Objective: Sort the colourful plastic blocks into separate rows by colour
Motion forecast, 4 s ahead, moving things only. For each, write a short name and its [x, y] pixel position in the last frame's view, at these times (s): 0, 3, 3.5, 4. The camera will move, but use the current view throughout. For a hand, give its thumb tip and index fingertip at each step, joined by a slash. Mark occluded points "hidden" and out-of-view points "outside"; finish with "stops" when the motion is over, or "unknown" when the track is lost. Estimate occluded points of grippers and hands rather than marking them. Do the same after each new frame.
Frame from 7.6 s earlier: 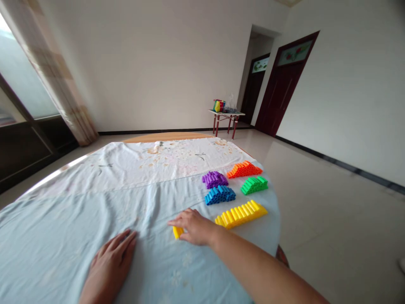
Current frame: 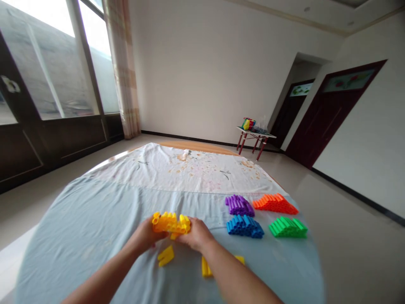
bunch of yellow blocks: [171, 224] [149, 210] stops
bunch of blue blocks: [245, 227] [200, 230] [177, 212] [177, 209]
right hand: [176, 241]/[177, 228] [231, 243]/[234, 218] [180, 227]/[183, 197] [294, 204]/[290, 205]

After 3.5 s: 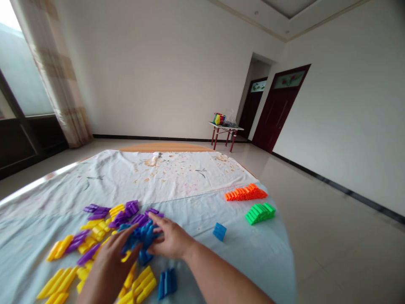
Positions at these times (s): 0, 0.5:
left hand: [141, 244]/[140, 228] [180, 242]/[181, 225]
right hand: [150, 255]/[150, 215] [264, 192]/[261, 193]

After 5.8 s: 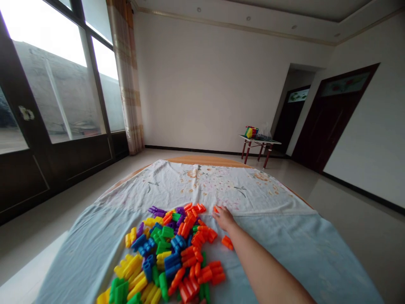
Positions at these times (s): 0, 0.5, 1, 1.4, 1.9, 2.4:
bunch of blue blocks: [158, 252] [158, 252] [158, 252] [158, 252] [152, 252] [168, 254]
bunch of green blocks: [161, 241] [161, 241] [161, 241] [161, 241] [159, 233] [160, 251]
bunch of orange blocks: [195, 252] [195, 252] [195, 252] [203, 256] [194, 261] [204, 258]
right hand: [211, 212]/[209, 205] [216, 235]/[214, 225] [236, 264]/[228, 247] [276, 272]/[268, 257] stops

